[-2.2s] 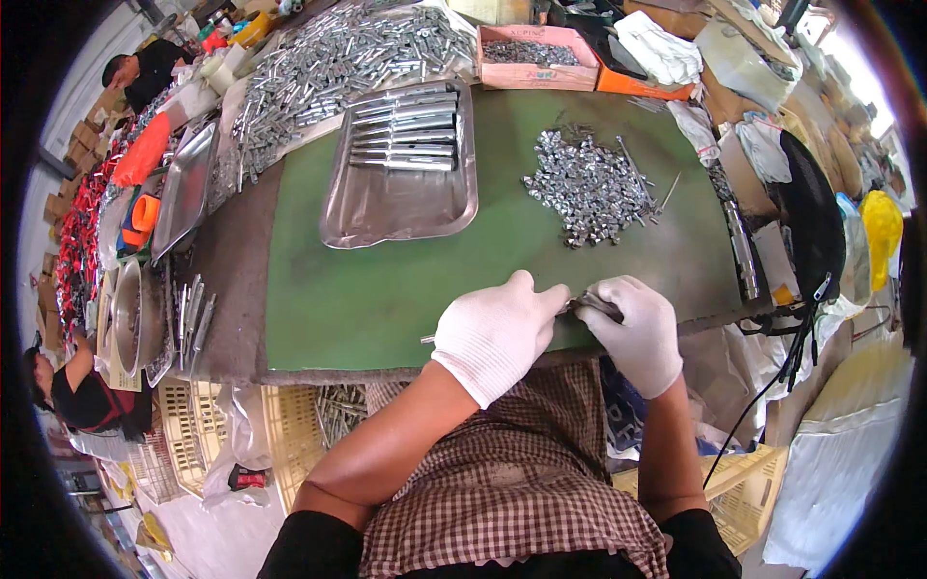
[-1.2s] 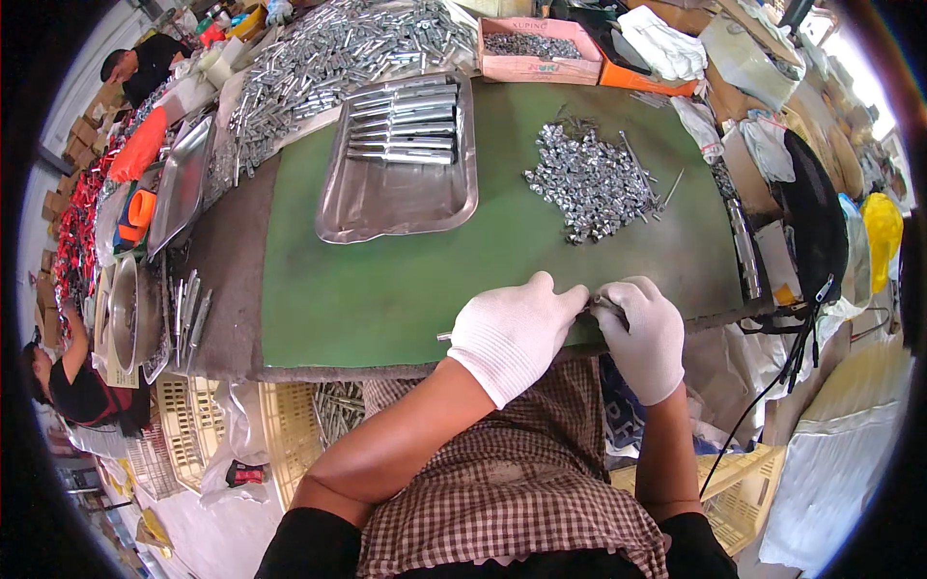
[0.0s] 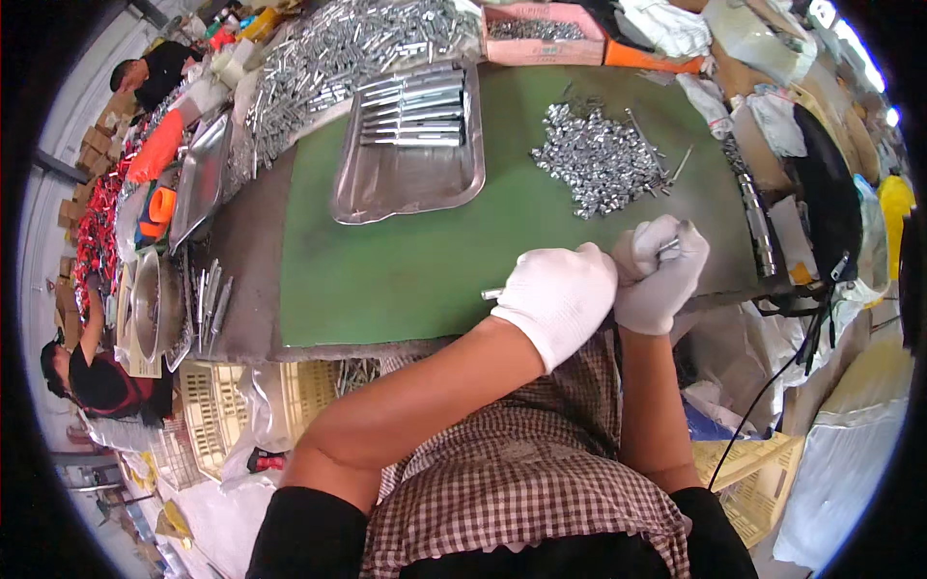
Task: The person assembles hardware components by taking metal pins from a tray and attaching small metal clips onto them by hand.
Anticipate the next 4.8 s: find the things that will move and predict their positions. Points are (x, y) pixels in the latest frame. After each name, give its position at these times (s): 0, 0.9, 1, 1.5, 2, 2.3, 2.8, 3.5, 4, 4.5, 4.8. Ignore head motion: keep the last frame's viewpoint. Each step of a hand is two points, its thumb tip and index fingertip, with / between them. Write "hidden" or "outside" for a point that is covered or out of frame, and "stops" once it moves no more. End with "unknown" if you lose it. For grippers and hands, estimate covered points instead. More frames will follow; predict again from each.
small metal hand tool: (665, 249) (622, 252) (626, 232) (628, 243) (603, 253) (611, 253) (642, 175) (613, 281) (624, 217) (611, 217) (634, 263)
long silver metal pin: (411, 142) (411, 142) (412, 144) (414, 154) (492, 270) (497, 275) (518, 294) (516, 297) (524, 298) stops
left hand: (582, 280)/(579, 277) (402, 205)/(407, 182) (424, 151)/(424, 140) (446, 163)/(443, 147) (531, 285)/(541, 247) (525, 278)/(555, 255) (552, 288)/(563, 275) (560, 290)/(560, 277) stops
right hand: (690, 223)/(655, 261) (623, 220)/(607, 217) (613, 223)/(596, 222) (614, 238)/(593, 228) (588, 253)/(576, 261) (588, 257)/(584, 264) (635, 175)/(634, 167) (595, 278)/(597, 267) (607, 216)/(625, 211) (606, 222)/(611, 217) (616, 259)/(619, 252)

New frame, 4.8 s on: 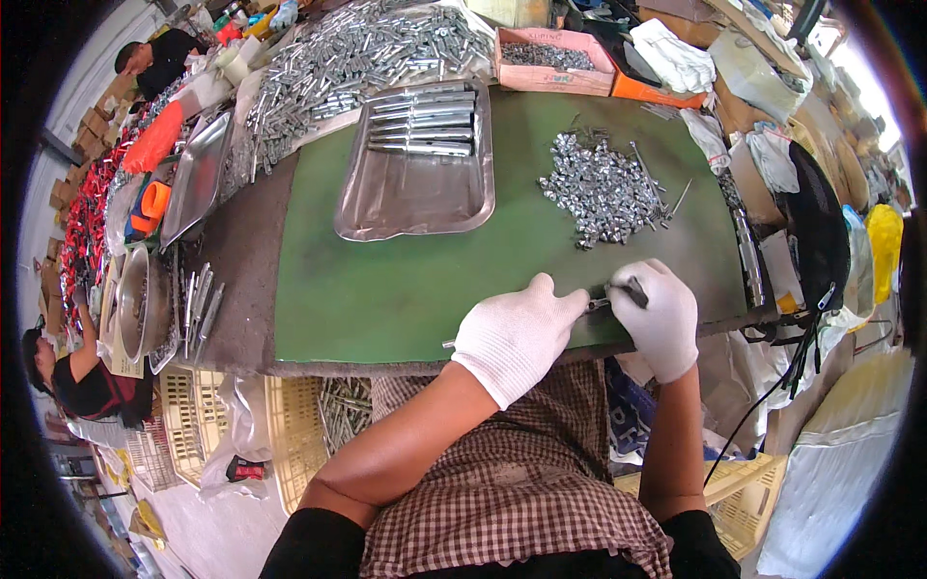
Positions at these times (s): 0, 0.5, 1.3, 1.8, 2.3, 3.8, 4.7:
small metal hand tool: (633, 294) (616, 311) (657, 286) (626, 291) (634, 274) (626, 297) (643, 256)
long silver metal pin: (420, 149) (420, 149) (420, 149) (420, 149) (424, 150) (510, 302) (522, 321)
left hand: (564, 321)/(565, 308) (560, 321)/(570, 301) (572, 313)/(567, 307) (338, 413)/(324, 385) (449, 152)/(452, 143) (553, 320)/(568, 298) (561, 323)/(565, 310)
right hand: (616, 289)/(619, 282) (604, 313)/(604, 305) (685, 254)/(643, 299) (647, 254)/(619, 241) (630, 263)/(603, 258) (607, 302)/(601, 313) (629, 259)/(626, 242)

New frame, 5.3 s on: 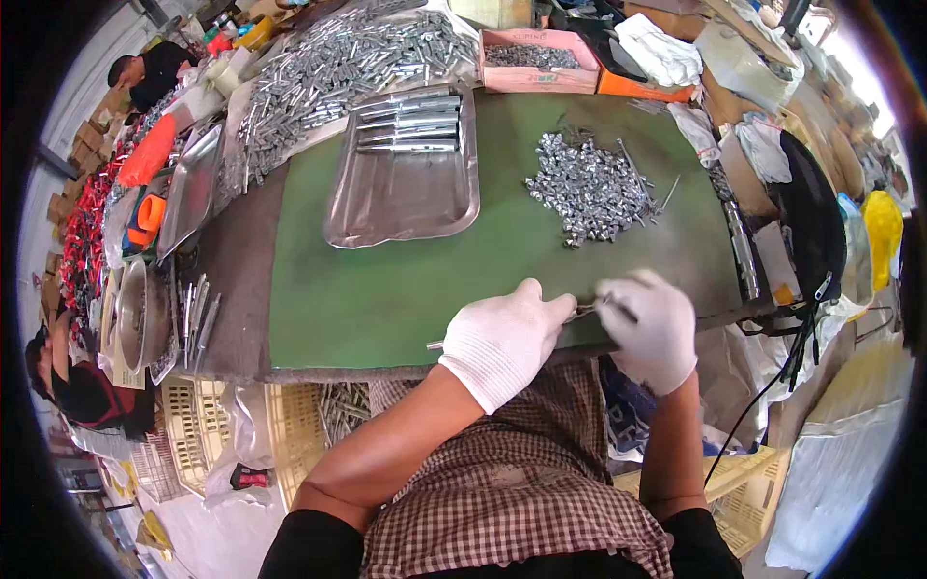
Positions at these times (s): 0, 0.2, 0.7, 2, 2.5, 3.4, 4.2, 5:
small metal hand tool: (620, 307) (631, 248) (613, 314) (640, 284) (632, 292) (623, 278) (612, 291) (661, 225)
long silver metal pin: (511, 327) (514, 329) (510, 330) (520, 319) (330, 420) hidden hidden hidden
long silver metal pin: (407, 148) (407, 148) (407, 148) (407, 148) (407, 148) (405, 133) (501, 304) (505, 318)
left hand: (552, 325)/(556, 311) (554, 325)/(557, 313) (555, 326)/(556, 313) (557, 318)/(553, 312) (353, 410)/(345, 384) (416, 136)/(412, 129) (536, 319)/(551, 283) (540, 317)/(553, 305)
right hand: (607, 302)/(603, 290) (625, 246)/(620, 236) (600, 314)/(599, 307) (662, 249)/(630, 298) (657, 246)/(626, 233) (609, 271)/(589, 262) (599, 292)/(583, 300) (651, 223)/(647, 218)

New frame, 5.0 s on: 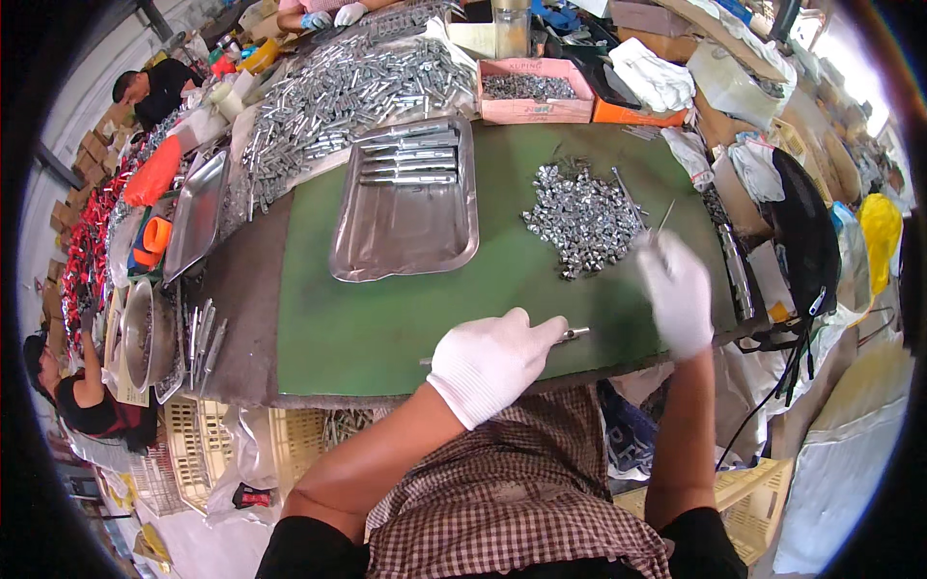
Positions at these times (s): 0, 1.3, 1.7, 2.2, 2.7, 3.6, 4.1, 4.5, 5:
small metal hand tool: (656, 252) (603, 338) (634, 328) (653, 274) (647, 260) (615, 342) (660, 306) (652, 321) (656, 311)
long silver metal pin: (505, 346) (515, 356) (518, 353) (527, 361) (527, 358) (523, 361) (526, 358) (528, 354) (532, 350)
left hand: (539, 345)/(551, 333) (556, 351)/(560, 336) (555, 350)/(559, 336) (565, 358)/(568, 344) (568, 356)/(571, 342) (562, 362)/(574, 338) (561, 360)/(578, 333) (567, 351)/(558, 342) (578, 348)/(568, 332)
right hand: (646, 251)/(642, 245) (583, 341)/(593, 331) (609, 333)/(609, 323) (637, 273)/(638, 266) (636, 263)/(642, 259) (601, 346)/(610, 339) (687, 282)/(649, 318) (678, 294)/(633, 339) (678, 286)/(647, 330)

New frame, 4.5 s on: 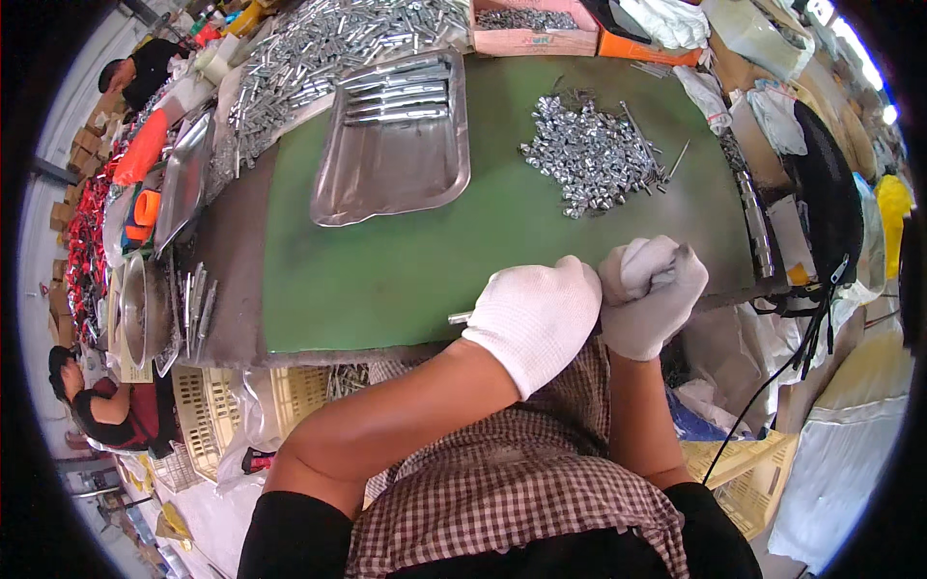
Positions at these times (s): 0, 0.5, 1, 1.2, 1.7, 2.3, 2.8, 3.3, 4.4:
small metal hand tool: (665, 272) (669, 263) (669, 263) (668, 255) (634, 283) (633, 257) (609, 276) (621, 272) (625, 273)
long silver metal pin: (529, 305) (533, 301) (548, 295) (487, 317) hidden hidden hidden hidden hidden
long silver metal pin: (397, 116) (397, 116) (397, 116) (397, 116) (397, 116) (443, 153) (492, 281) (492, 287) (504, 302)
left hand: (571, 303)/(562, 293) (583, 300)/(573, 282) (592, 286)/(583, 276) (528, 323)/(521, 305) (385, 183)/(392, 167) (474, 168)/(482, 147) (526, 296)/(547, 265) (530, 290)/(547, 272) (546, 301)/(549, 288)
right hand: (694, 244)/(643, 292) (693, 237)/(659, 283) (694, 233)/(659, 277) (690, 232)/(661, 257) (650, 239)/(621, 230) (629, 253)/(597, 238) (580, 282)/(578, 278) (594, 279)/(594, 264) (602, 273)/(607, 263)

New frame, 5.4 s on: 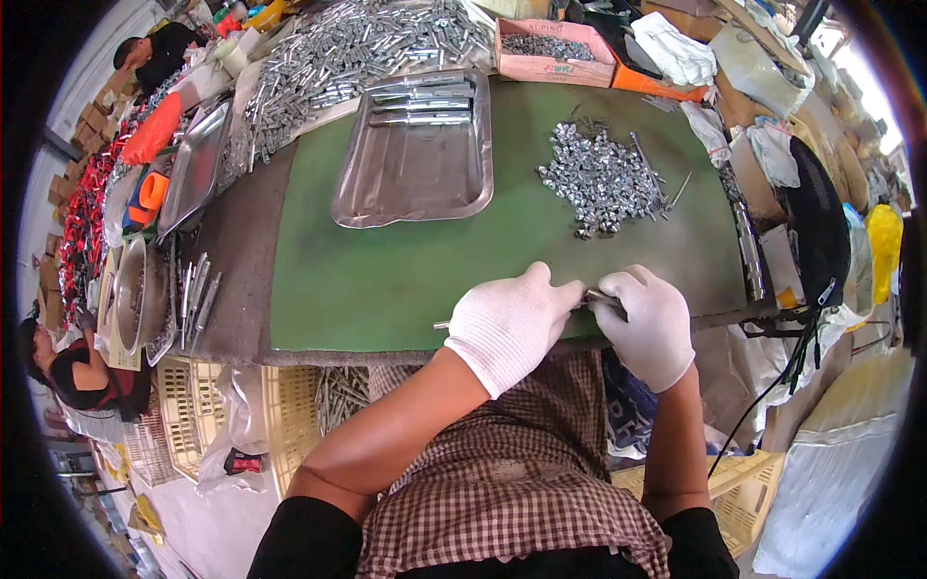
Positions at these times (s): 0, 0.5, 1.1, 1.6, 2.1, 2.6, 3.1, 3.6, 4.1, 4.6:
small metal hand tool: (607, 301) (659, 258) (658, 272) (642, 259) (638, 265) (630, 264) (615, 274) (657, 243) (634, 281) (601, 295)
long silver metal pin: (516, 311) (518, 309) (532, 304) (304, 403) hidden hidden hidden hidden hidden hidden
long silver metal pin: (419, 119) (419, 119) (419, 119) (419, 119) (423, 115) (453, 141) (504, 277) (512, 299) stops
left hand: (559, 311)/(566, 293) (552, 314)/(572, 287) (570, 301)/(563, 297) (297, 384)/(303, 361) (435, 144)/(438, 130) (483, 146)/(491, 128) (535, 298)/(552, 262) (545, 308)/(565, 295) (558, 311)/(565, 295) (556, 311)/(560, 296)
right hand: (599, 303)/(603, 294) (625, 254)/(618, 278) (680, 250)/(644, 286) (663, 223)/(633, 208) (629, 251)/(609, 252) (627, 258)/(601, 241) (604, 280)/(590, 290) (641, 244)/(642, 237) (620, 277)/(627, 266) (586, 305)/(598, 290)

